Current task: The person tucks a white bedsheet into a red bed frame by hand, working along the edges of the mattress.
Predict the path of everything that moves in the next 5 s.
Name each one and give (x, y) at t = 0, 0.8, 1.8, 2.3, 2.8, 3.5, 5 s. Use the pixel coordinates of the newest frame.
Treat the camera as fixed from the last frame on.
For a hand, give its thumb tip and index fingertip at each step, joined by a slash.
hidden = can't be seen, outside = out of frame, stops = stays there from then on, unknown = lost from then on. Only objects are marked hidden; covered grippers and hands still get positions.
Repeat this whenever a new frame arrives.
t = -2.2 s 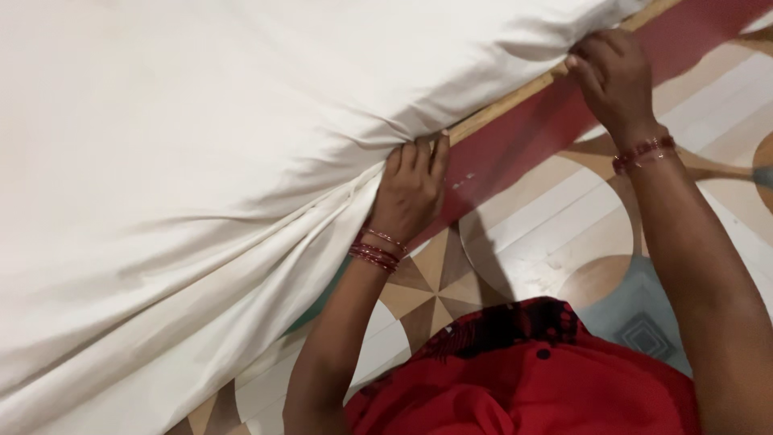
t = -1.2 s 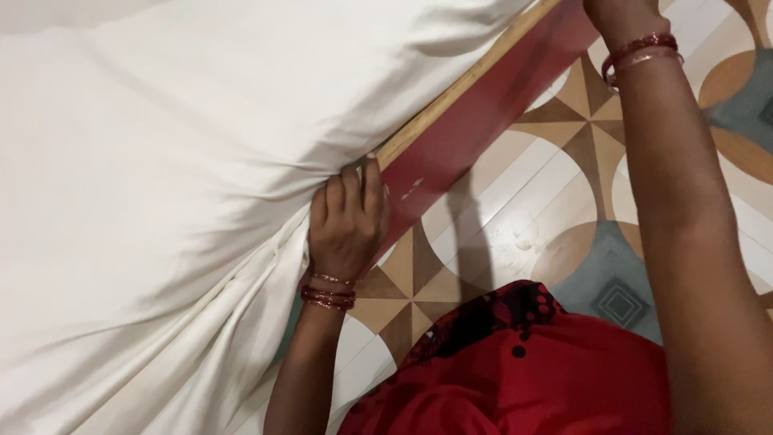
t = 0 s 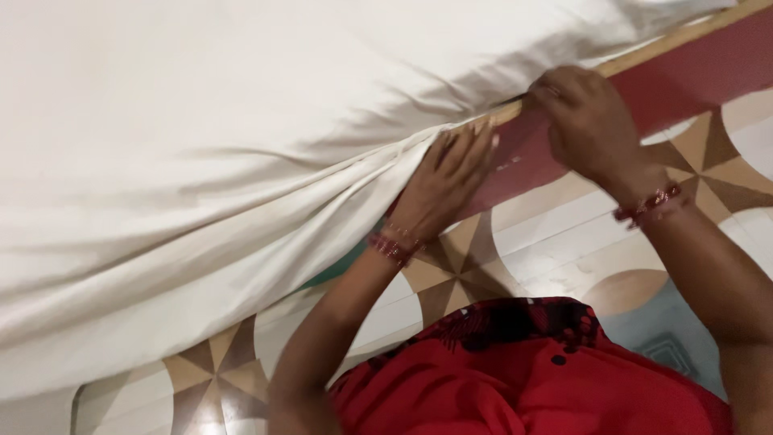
white bedsheet: (242, 139) (196, 201) (205, 170) (326, 128) (273, 167) (226, 160) (273, 97)
left hand: (469, 179)/(490, 141) (266, 273)/(244, 241) (245, 215)/(222, 199) (244, 238)/(215, 229) (217, 271)/(192, 251) (351, 223)/(334, 187) (411, 159)/(409, 120)
right hand: (553, 111)/(531, 101) (414, 180)/(406, 154) (446, 172)/(450, 145) (387, 209)/(362, 187) (382, 217)/(364, 203) (458, 191)/(451, 147) (516, 139)/(520, 102)

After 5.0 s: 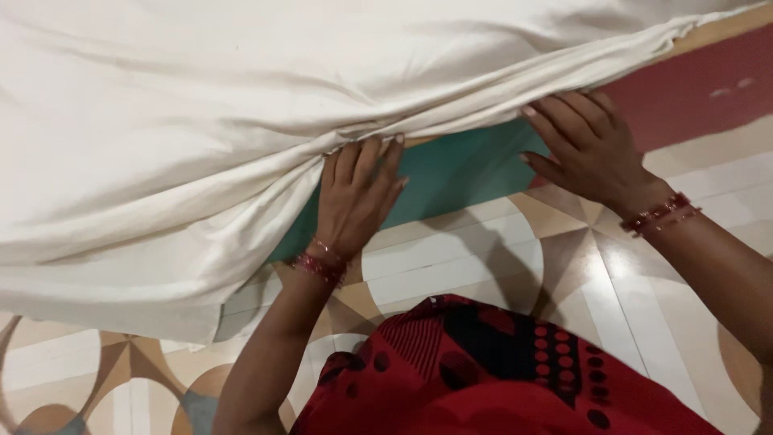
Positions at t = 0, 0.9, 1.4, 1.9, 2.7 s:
white bedsheet: (248, 121) (263, 100) (244, 113) stops
left hand: (403, 180)/(396, 142) (467, 151)/(465, 109) (516, 133)/(483, 97) (503, 123)/(505, 80) (519, 114)/(521, 78)
right hand: (529, 156)/(532, 116) (548, 137)/(553, 90) (543, 124)/(586, 55) (545, 116)/(574, 66) (633, 61)/(615, 43)

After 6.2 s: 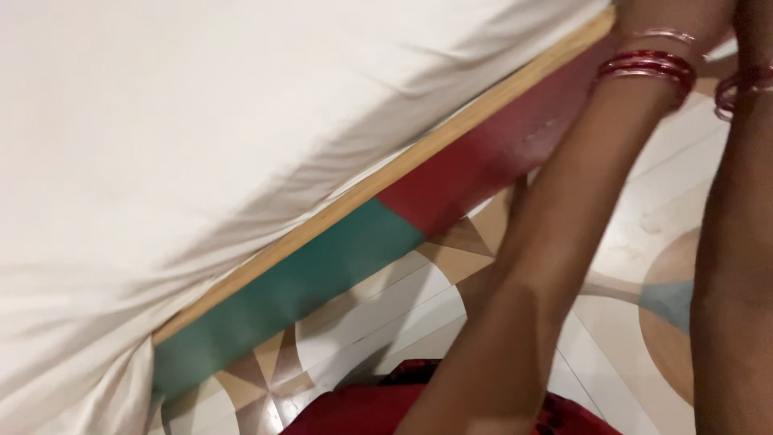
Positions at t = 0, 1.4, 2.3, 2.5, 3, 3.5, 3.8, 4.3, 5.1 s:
white bedsheet: (187, 139) (140, 247) (188, 275) (210, 247) (245, 247) (300, 185) (285, 190) (252, 252) (221, 223)
left hand: (701, 19)/outside (416, 225)/(420, 180) (270, 288)/(265, 283) (285, 286)/(274, 267) outside outside/(5, 373) outside (25, 315)/(39, 319) (21, 339)/(26, 337)
right hand: (686, 45)/(675, 29) (477, 156)/(468, 150) (473, 198)/(482, 166) (483, 195)/(481, 157) (387, 298)/(402, 270) (338, 303)/(310, 291) (346, 307)/(316, 307) (324, 357)/(302, 360) (308, 350)/(266, 351)

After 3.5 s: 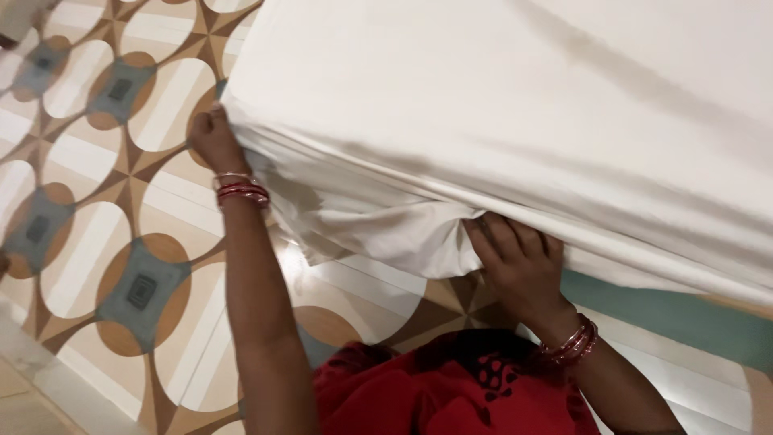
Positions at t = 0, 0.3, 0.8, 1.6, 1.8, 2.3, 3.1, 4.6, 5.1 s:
white bedsheet: (507, 127) (500, 123) (438, 156) (419, 117) (419, 117) (439, 109) (529, 68) (494, 63) (488, 53)
left hand: (219, 104)/(221, 129) (223, 111)/(220, 114) (247, 98)/(251, 107) (234, 113)/(236, 114) (173, 86)/(176, 81) (511, 244)/(571, 263) (507, 149)/(547, 138) (600, 202)/(623, 153) (590, 195)/(617, 141)
right hand: (479, 243)/(469, 218) (485, 251)/(467, 233) (434, 275)/(421, 264) (418, 261)/(391, 238) (446, 264)/(394, 245) (679, 223)/(665, 189) (737, 172)/(739, 155) (625, 216)/(662, 155) (621, 222)/(633, 161)

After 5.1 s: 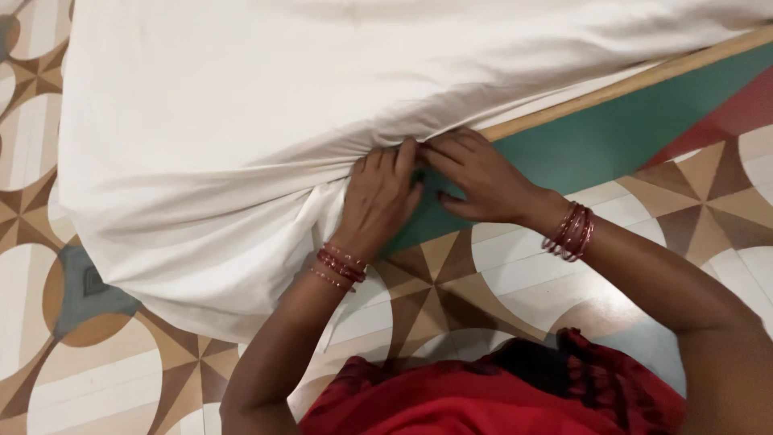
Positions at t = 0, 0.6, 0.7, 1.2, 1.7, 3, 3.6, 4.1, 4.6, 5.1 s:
white bedsheet: (296, 115) (308, 100) (309, 94) (313, 89) (291, 99) (274, 112) (322, 87) (320, 104) (329, 108) (329, 113)
left hand: (416, 186)/(410, 144) (495, 163)/(484, 119) (502, 160)/(485, 125) (498, 153)/(486, 119) (553, 152)/(546, 102) (546, 136)/(534, 99) (461, 169)/(450, 129) (462, 174)/(452, 140) (368, 186)/(356, 160) (388, 187)/(363, 171)
right hand: (441, 195)/(423, 153) (513, 155)/(535, 108) (510, 164)/(531, 113) (537, 156)/(537, 119) (569, 122)/(603, 77) (692, 63)/(681, 44) (514, 146)/(486, 122) (490, 158)/(474, 134) (426, 193)/(419, 156) (392, 196)/(396, 161)

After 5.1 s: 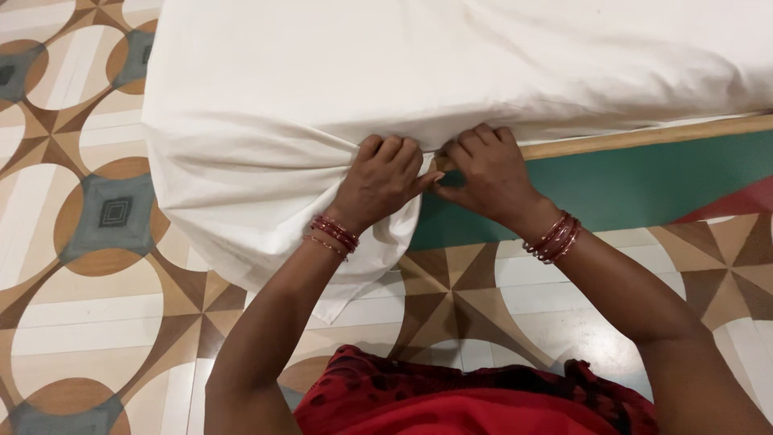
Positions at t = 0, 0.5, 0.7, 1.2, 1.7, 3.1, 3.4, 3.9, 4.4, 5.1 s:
white bedsheet: (386, 97) (387, 102) (377, 103) (376, 116) (349, 146) (421, 154) (472, 146) (482, 149) (436, 161) (349, 169)
left hand: (437, 176)/(413, 157) (338, 101)/(312, 76) (267, 108)/(256, 99) (216, 127)/(197, 124) (166, 140)/(179, 167) (247, 171)/(229, 144) (406, 295)/(446, 296) (270, 219)/(281, 196) (311, 231)/(297, 210) (359, 273)/(366, 256)
right hand: (438, 186)/(447, 152) (450, 143)/(465, 94) (421, 133)/(449, 80) (333, 187)/(339, 137) (300, 180)/(291, 169) (445, 229)/(409, 233) (432, 208)/(431, 193) (461, 207)/(450, 189) (460, 240)/(464, 225) (437, 248)/(423, 240)

